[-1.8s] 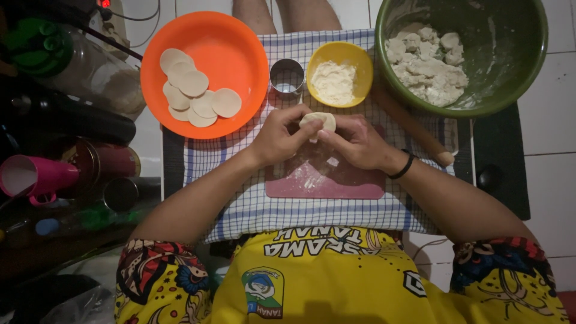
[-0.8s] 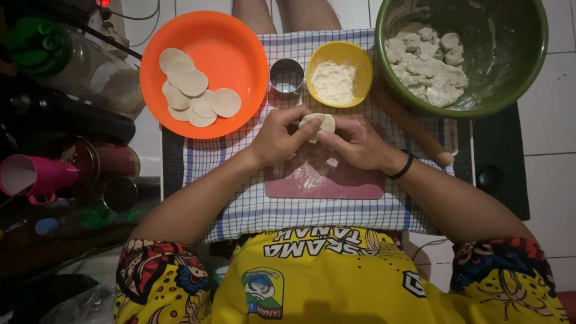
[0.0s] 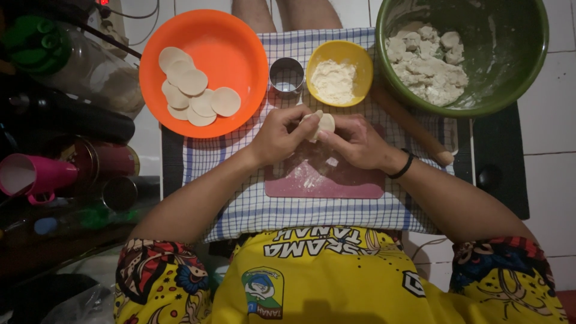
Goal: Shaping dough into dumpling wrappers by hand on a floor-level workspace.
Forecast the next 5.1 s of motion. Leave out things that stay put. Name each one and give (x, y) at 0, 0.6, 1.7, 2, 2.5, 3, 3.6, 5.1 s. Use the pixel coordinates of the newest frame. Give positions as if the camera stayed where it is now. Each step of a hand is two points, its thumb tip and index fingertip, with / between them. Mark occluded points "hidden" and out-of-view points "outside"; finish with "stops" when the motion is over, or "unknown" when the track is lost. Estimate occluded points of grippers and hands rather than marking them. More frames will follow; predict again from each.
round dough wrapper: (321, 124) (321, 125) (318, 133) (321, 134) (313, 139) (311, 142) (315, 139) (319, 145)
left hand: (320, 117)/(316, 132) (319, 116)/(315, 133) (320, 127)/(305, 149) (319, 126)/(312, 147) (317, 125)/(314, 138) (321, 137)/(313, 142) (318, 130)/(304, 151) (321, 132)/(303, 153)
right hand: (319, 135)/(323, 144) (320, 134)/(327, 146) (315, 146)/(328, 154) (318, 145)/(333, 155) (317, 142)/(329, 154) (315, 150)/(319, 154) (311, 155)/(324, 158) (312, 156)/(326, 161)

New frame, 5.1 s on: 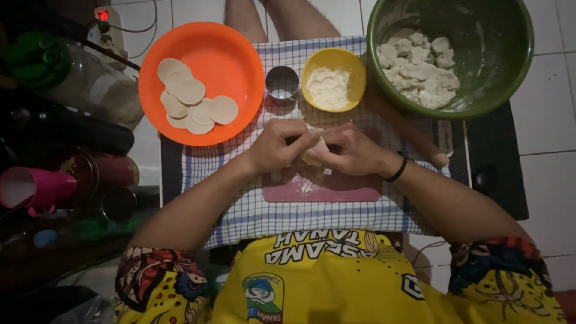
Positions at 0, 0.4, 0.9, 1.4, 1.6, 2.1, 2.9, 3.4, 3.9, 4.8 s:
right hand: (309, 157)/(322, 163) (308, 158)/(325, 161) (315, 151)/(309, 152) (312, 152)/(306, 152) (310, 153)/(311, 156) (311, 155)/(312, 155) (311, 154)/(309, 153) (313, 155)/(312, 155) stops

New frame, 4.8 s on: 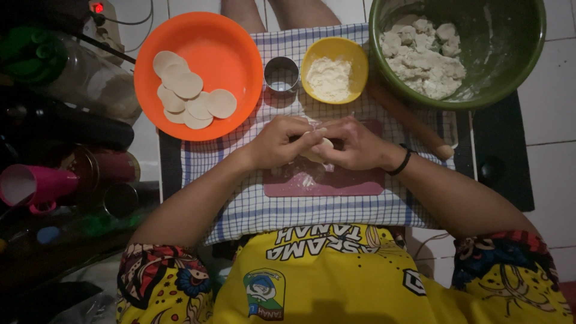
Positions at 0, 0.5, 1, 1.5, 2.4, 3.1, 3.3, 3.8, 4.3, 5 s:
right hand: (317, 149)/(317, 151) (315, 149)/(315, 152) (313, 150)/(313, 153) (311, 148)/(321, 154) (311, 151)/(328, 156) stops

